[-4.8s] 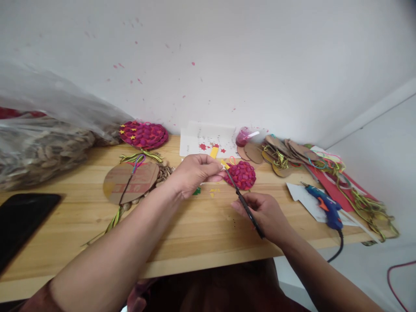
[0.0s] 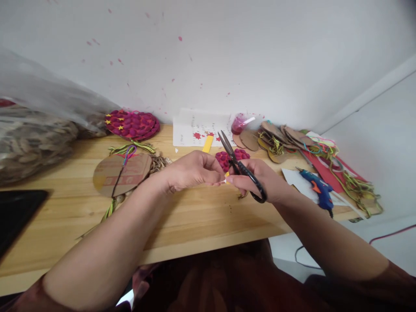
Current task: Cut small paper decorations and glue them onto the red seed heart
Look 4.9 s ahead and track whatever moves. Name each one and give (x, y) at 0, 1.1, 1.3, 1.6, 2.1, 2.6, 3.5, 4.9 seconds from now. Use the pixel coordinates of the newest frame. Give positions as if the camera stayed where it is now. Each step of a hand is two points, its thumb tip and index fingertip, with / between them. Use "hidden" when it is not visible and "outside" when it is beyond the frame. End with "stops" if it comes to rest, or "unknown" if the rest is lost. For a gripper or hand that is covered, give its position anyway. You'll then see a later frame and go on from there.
black scissors: (239, 167) (248, 157) (248, 157) (244, 161) (255, 194) stops
small yellow paper star cutout: (226, 176) (229, 160) (228, 162) (225, 162) (224, 168) stops
left hand: (221, 183)/(223, 181) (230, 162)/(224, 160) (230, 161)/(225, 161) (225, 161)/(221, 161) (223, 166)/(220, 165) stops
right hand: (227, 181)/(233, 183) (228, 161)/(231, 166) (228, 161)/(231, 166) (227, 165)/(230, 174) (245, 209)/(258, 208) (246, 206)/(262, 204) (244, 199)/(267, 199) (245, 202)/(262, 203)

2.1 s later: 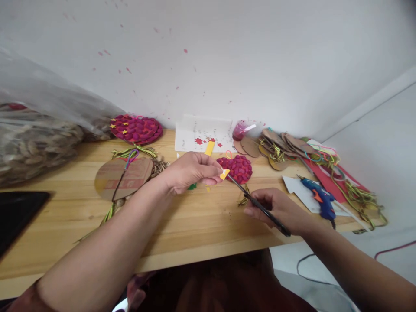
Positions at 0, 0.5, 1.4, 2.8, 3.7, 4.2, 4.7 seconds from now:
right hand: (245, 216)/(258, 216) (246, 213)/(262, 212) (244, 206)/(267, 207) (245, 209)/(262, 211) (246, 207)/(267, 211) (249, 206)/(265, 212) (248, 205)/(262, 212)

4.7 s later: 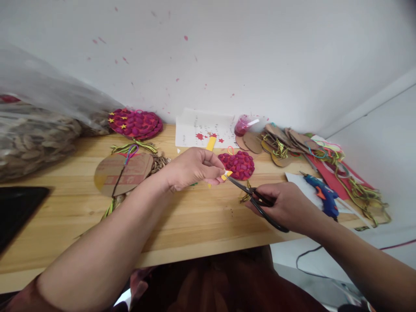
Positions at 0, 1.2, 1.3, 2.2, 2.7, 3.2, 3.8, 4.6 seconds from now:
black scissors: (255, 199) (248, 196) (248, 196) (246, 196) (247, 194) (247, 191) stops
small yellow paper star cutout: (226, 175) (221, 172) (221, 172) (220, 172) (220, 165) (224, 159) (225, 153) (225, 156)
left hand: (225, 174)/(223, 173) (221, 171)/(219, 170) (221, 171)/(219, 170) (222, 173)/(218, 171) (219, 166)/(217, 165) (222, 159)/(221, 160) stops
right hand: (250, 201)/(265, 209) (240, 199)/(260, 203) (240, 199)/(260, 203) (239, 198)/(258, 204) (239, 201)/(258, 205) (236, 198)/(253, 203) (233, 196)/(246, 201) (234, 196)/(248, 202)

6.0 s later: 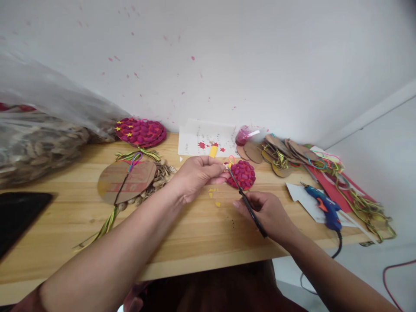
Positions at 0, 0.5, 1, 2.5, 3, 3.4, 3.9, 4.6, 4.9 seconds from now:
black scissors: (246, 201) (245, 201) (245, 200) (242, 200) (242, 200) (256, 184) (245, 185) (257, 173) (255, 174)
small yellow paper star cutout: (228, 166) (228, 166) (228, 166) (228, 167) (227, 167) (234, 189) (231, 194) (236, 178) (234, 177)
left hand: (225, 168)/(223, 168) (225, 167)/(223, 168) (226, 168)/(223, 168) (227, 170)/(222, 170) (227, 170)/(221, 169) (229, 192)/(228, 189) (229, 196)/(228, 193) (241, 179)/(233, 176) (238, 177)/(230, 176)
right hand: (235, 207)/(246, 213) (234, 206)/(248, 213) (234, 206)/(249, 214) (237, 201)/(245, 213) (236, 206)/(246, 214) (242, 198)/(244, 196) (232, 197)/(236, 195) (238, 176)/(238, 181) (235, 176)/(236, 181)

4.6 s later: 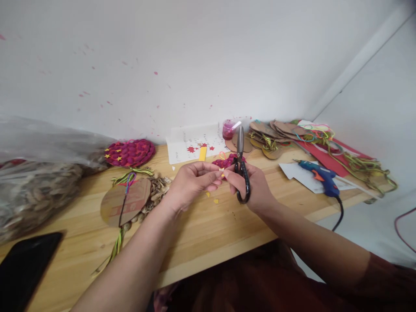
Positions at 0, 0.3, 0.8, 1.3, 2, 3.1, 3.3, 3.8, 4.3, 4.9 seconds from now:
black scissors: (240, 164) (239, 165) (250, 195) (253, 198) (252, 197) (251, 197) (250, 197) (244, 196) (241, 197) (230, 160)
small yellow paper star cutout: (222, 173) (220, 173) (216, 176) (216, 180) (216, 182) (216, 183) (216, 183) (213, 182) (212, 184) (210, 166)
left hand: (226, 174)/(220, 172) (223, 172)/(218, 173) (216, 174)/(213, 174) (216, 178)/(214, 178) (217, 181)/(214, 180) (216, 181)/(213, 181) (216, 181)/(213, 181) (216, 181)/(211, 180) (216, 182)/(210, 181) (212, 167)/(208, 167)
right hand: (223, 171)/(226, 175) (221, 172)/(224, 176) (241, 209)/(256, 209) (244, 210)/(260, 208) (245, 207)/(268, 202) (243, 208)/(265, 203) (242, 208)/(265, 203) (238, 205)/(259, 202) (236, 204)/(257, 204) (217, 172)/(222, 174)

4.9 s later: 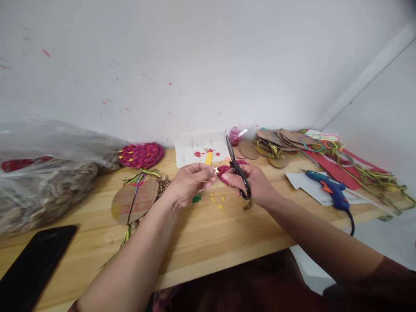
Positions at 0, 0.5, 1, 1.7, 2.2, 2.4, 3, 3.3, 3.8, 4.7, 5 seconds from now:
black scissors: (236, 166) (232, 166) (236, 165) (237, 160) (239, 157) (237, 158) (237, 159) (236, 162) (231, 177) stops
small yellow paper star cutout: (216, 172) (217, 166) (228, 174) (221, 170) (219, 168) (219, 169) (220, 168) (220, 170) (201, 155) (202, 161) (202, 161)
left hand: (218, 172)/(214, 172) (212, 168)/(214, 168) (217, 184)/(232, 178) (219, 172)/(220, 169) (220, 171)/(216, 172) (221, 171)/(216, 172) (223, 171)/(218, 170) (222, 171)/(218, 173) (202, 155)/(197, 160) (204, 160)/(199, 163) (204, 161)/(199, 164)
right hand: (223, 177)/(227, 180) (222, 172)/(223, 181) (227, 172)/(233, 181) (221, 170)/(226, 173) (224, 165)/(226, 171) (224, 166)/(226, 173) (222, 168)/(226, 173) (219, 170)/(224, 172) (220, 186)/(238, 182) (224, 188)/(241, 185) (225, 188)/(241, 185)

